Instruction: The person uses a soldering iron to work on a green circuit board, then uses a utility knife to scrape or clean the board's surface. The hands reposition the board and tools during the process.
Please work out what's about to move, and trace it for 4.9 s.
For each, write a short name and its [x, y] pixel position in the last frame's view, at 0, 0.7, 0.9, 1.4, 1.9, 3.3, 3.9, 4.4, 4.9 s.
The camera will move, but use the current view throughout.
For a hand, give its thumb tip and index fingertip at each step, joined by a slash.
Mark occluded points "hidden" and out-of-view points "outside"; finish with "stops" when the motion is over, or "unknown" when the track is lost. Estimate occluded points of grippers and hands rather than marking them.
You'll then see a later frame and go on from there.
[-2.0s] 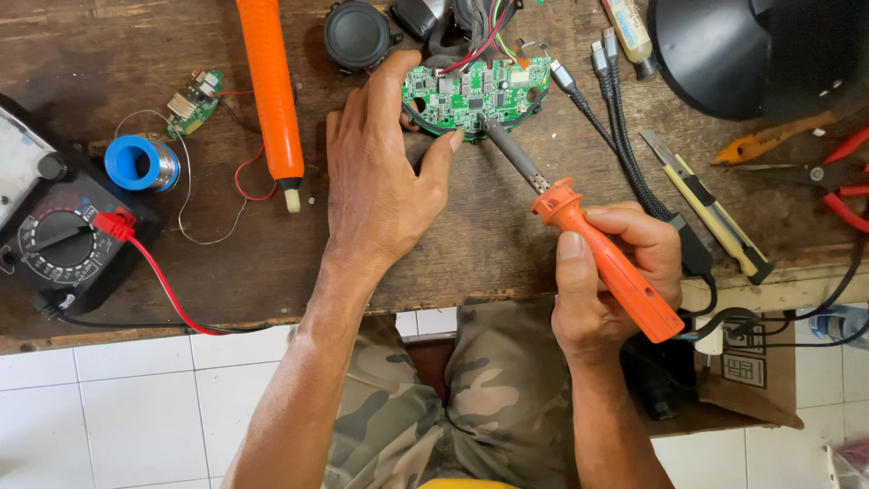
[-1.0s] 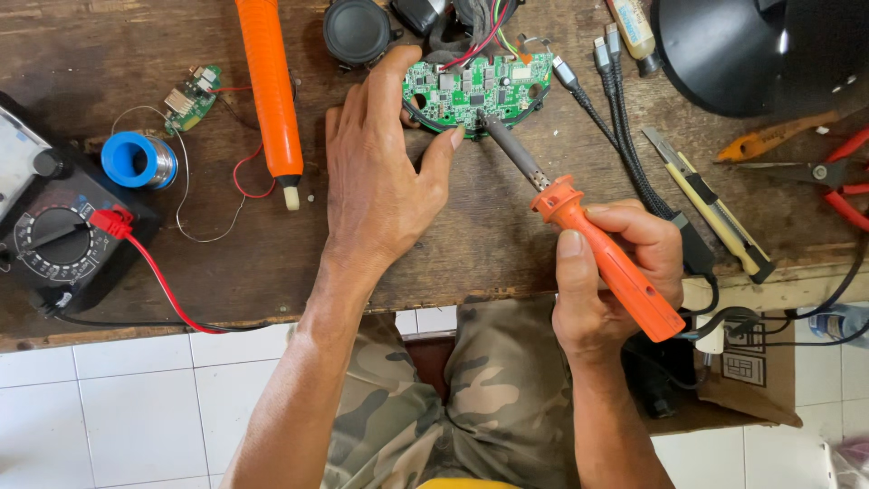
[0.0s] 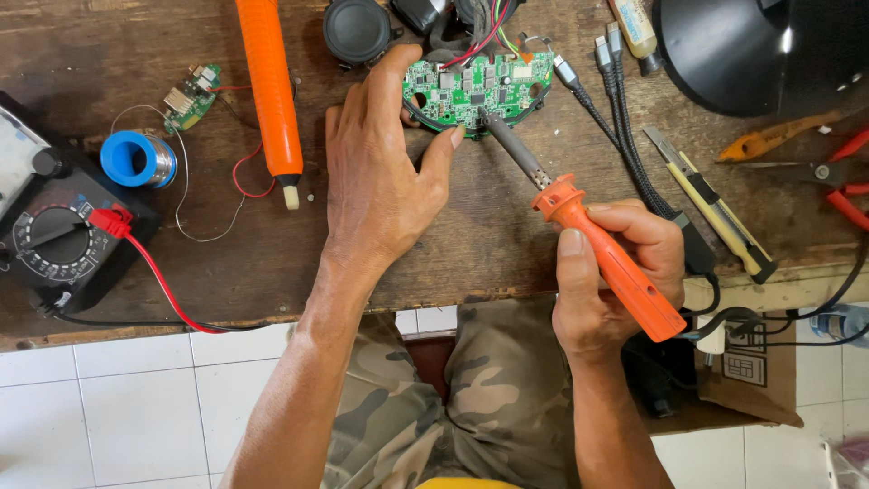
orange soldering iron: [587, 235] [590, 235] [587, 234] [585, 229] [586, 228] [589, 228] [587, 228] [587, 228] [620, 222]
right hand: [577, 235]/[600, 219] [579, 238]/[602, 216] [580, 238]/[600, 217] [577, 236]/[595, 216] [579, 235]/[600, 215] [581, 236]/[602, 216] [578, 236]/[600, 215] [579, 234]/[600, 217] [618, 232]/[637, 207]

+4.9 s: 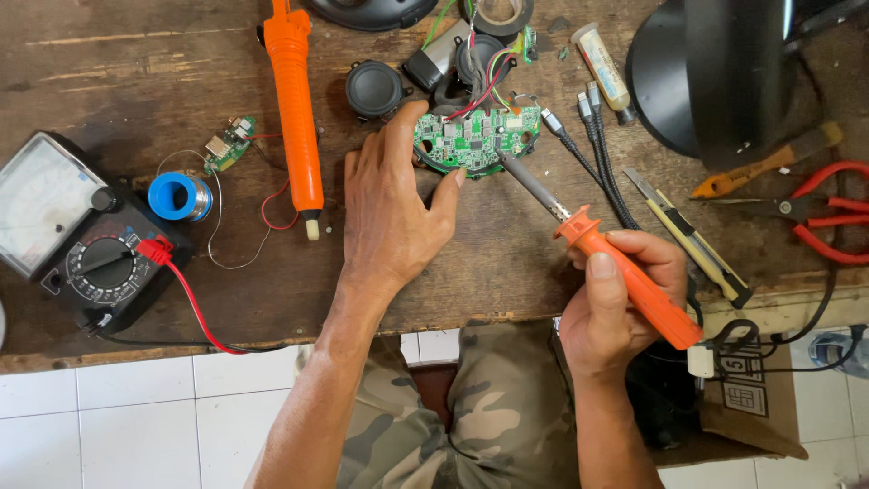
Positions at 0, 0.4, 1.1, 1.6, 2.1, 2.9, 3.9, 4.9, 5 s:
orange soldering iron: [603, 253] [620, 242] [662, 223] [658, 235] [665, 230] stops
green semicircular circuit board: [477, 141] [475, 140] [475, 142] [478, 145] [487, 155] [503, 153] stops
left hand: [458, 179]/[428, 111] [460, 177]/[423, 101] [461, 180]/[422, 104] [465, 183]/[425, 109] [476, 186]/[415, 110] [567, 267]/[552, 208] [511, 238]/[517, 208] [520, 254]/[549, 203] [521, 255]/[540, 195]
right hand: [602, 262]/[618, 240] [630, 243]/[634, 230] [703, 231]/[684, 214] [682, 244]/[675, 223] [705, 242]/[686, 220] [711, 237]/[693, 216] [713, 240]/[693, 217] stops

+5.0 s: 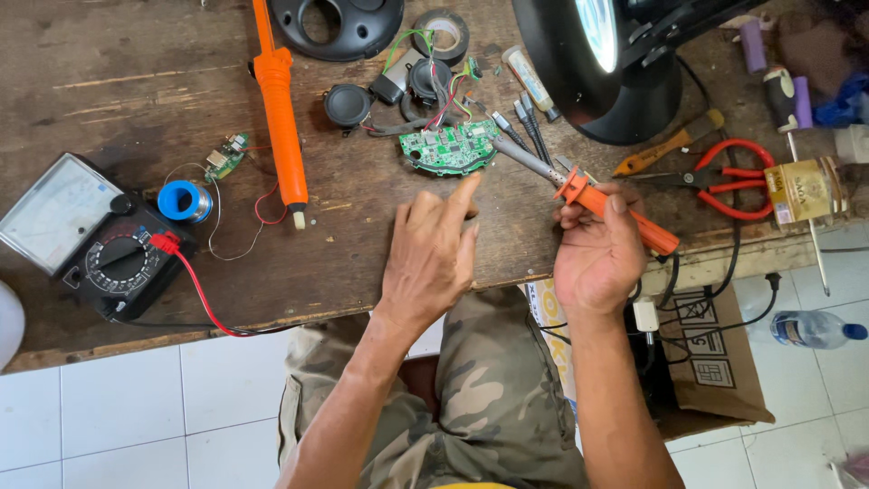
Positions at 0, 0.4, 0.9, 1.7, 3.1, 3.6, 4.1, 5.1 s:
orange soldering iron: [587, 196] [598, 209] [713, 267] outside hidden hidden hidden hidden
green semicircular circuit board: [448, 147] [448, 147] [448, 147] [433, 155] [419, 157] stops
left hand: [473, 227]/[479, 173] [468, 221]/[470, 182] [458, 210]/[461, 173] [430, 179]/[388, 136] [423, 187]/[376, 135] stops
right hand: [619, 203]/[605, 191] [632, 216]/[618, 201] [742, 281]/[735, 272] outside [502, 261]/[521, 214] [480, 181]/[507, 136] [477, 207]/[479, 170] [476, 196]/[478, 163]

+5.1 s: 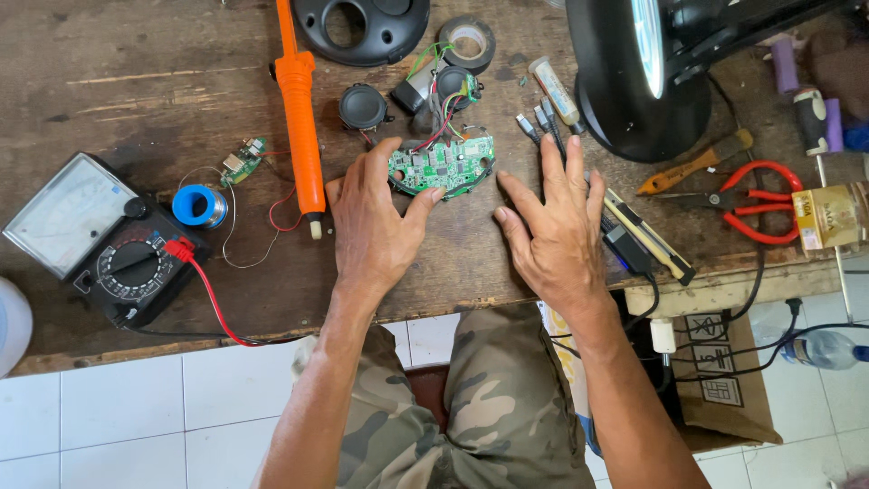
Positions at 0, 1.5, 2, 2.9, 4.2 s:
left hand: [442, 197]/[397, 140] [443, 196]/[399, 142] [442, 196]/[397, 140] [439, 195]/[395, 142] [427, 186]/[386, 139]
right hand: [498, 210]/[501, 177] [543, 211]/[516, 218] [547, 211]/[519, 200] [551, 211]/[522, 203] [526, 192]/[513, 160]

